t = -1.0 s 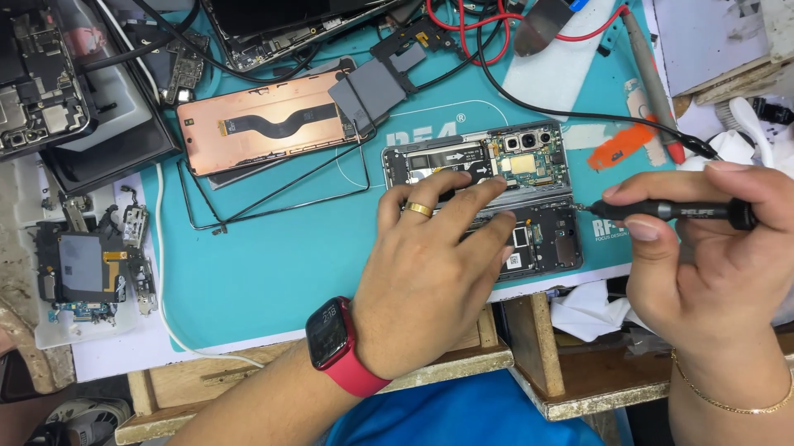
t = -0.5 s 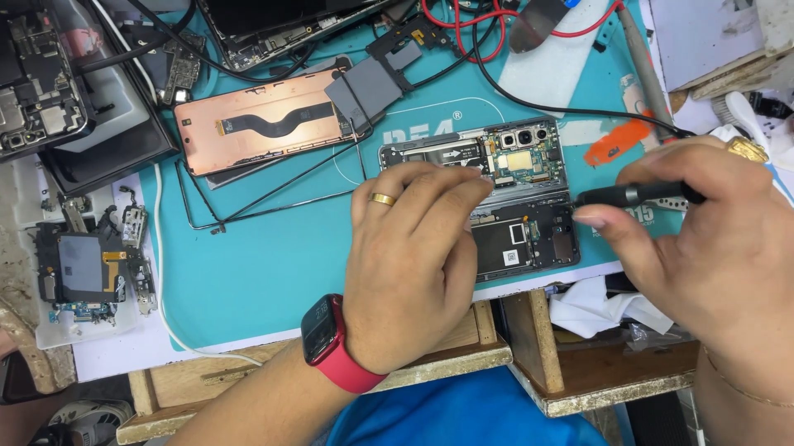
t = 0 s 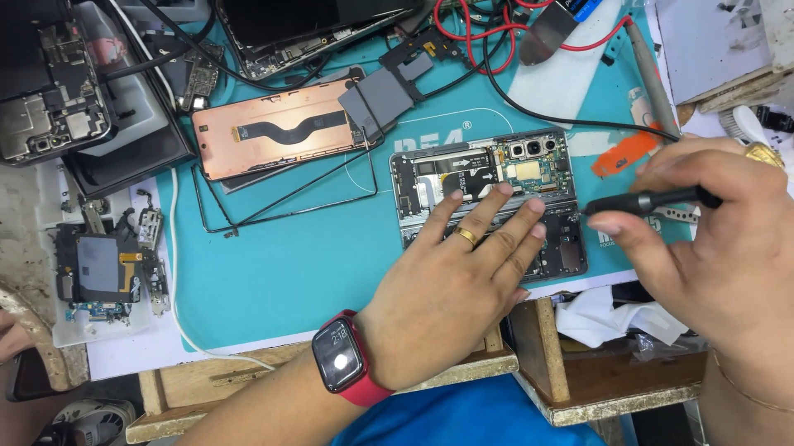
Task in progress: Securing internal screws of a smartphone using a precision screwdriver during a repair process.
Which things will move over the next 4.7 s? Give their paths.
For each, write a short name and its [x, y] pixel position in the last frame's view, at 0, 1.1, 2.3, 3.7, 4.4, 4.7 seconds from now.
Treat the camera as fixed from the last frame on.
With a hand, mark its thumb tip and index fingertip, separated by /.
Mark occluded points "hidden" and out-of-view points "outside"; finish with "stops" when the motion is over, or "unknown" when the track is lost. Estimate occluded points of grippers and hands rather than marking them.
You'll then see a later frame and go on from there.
black precision screwdriver: [658, 201] [641, 206] [598, 105] hidden [575, 254] [568, 254]
black motherboard cover with charging coil sheet: [388, 89] [388, 89] [388, 89] [532, 79] [484, 215] [497, 174]
left hand: [522, 288]/[545, 230] [458, 218]/[470, 177] [462, 232]/[467, 211] [429, 207]/[398, 106] [435, 185]/[464, 158] [493, 254]/[451, 116]
right hand: [600, 226]/[648, 181] [608, 223]/[653, 182] [566, 132]/[566, 84] [548, 132]/[550, 164] [562, 190]/[521, 196] [524, 205]/[538, 194]

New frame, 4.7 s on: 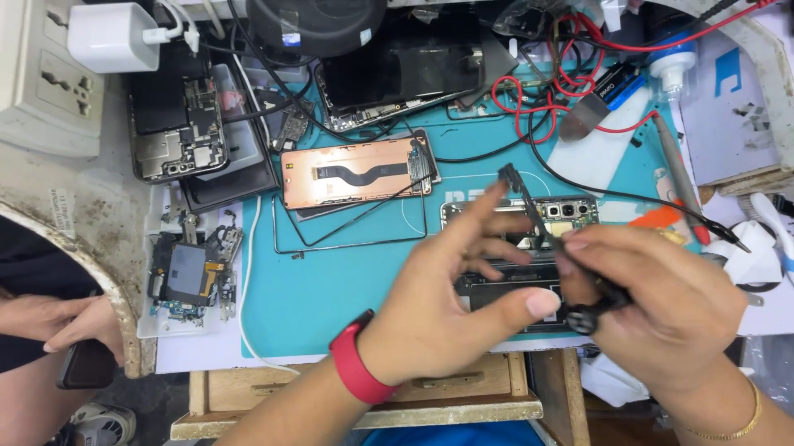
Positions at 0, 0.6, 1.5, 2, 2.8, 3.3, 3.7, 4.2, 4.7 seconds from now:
black precision screwdriver: [599, 306] [599, 337] [580, 351] [587, 343] [574, 358] [561, 339] [593, 332] [576, 321] [583, 325]
black motherboard cover with charging coil sheet: [541, 230] [532, 251] [531, 261] [534, 259] [529, 264] [511, 251] [530, 228] [528, 243] [531, 252]
left hand: [537, 297]/[505, 180] [529, 279]/[506, 234] [515, 277]/[489, 218] [521, 276]/[491, 230] [527, 279]/[486, 222] [503, 271]/[474, 204] [529, 276]/[518, 246] [505, 266]/[510, 253] [507, 278]/[501, 293]
right hand: [561, 259]/[574, 251] [553, 284]/[554, 274] [556, 278]/[558, 271] [539, 265]/[568, 271] [549, 279]/[562, 270] [533, 282]/[546, 277] [549, 272]/[581, 287] [530, 273]/[562, 273] [540, 274]/[579, 279]

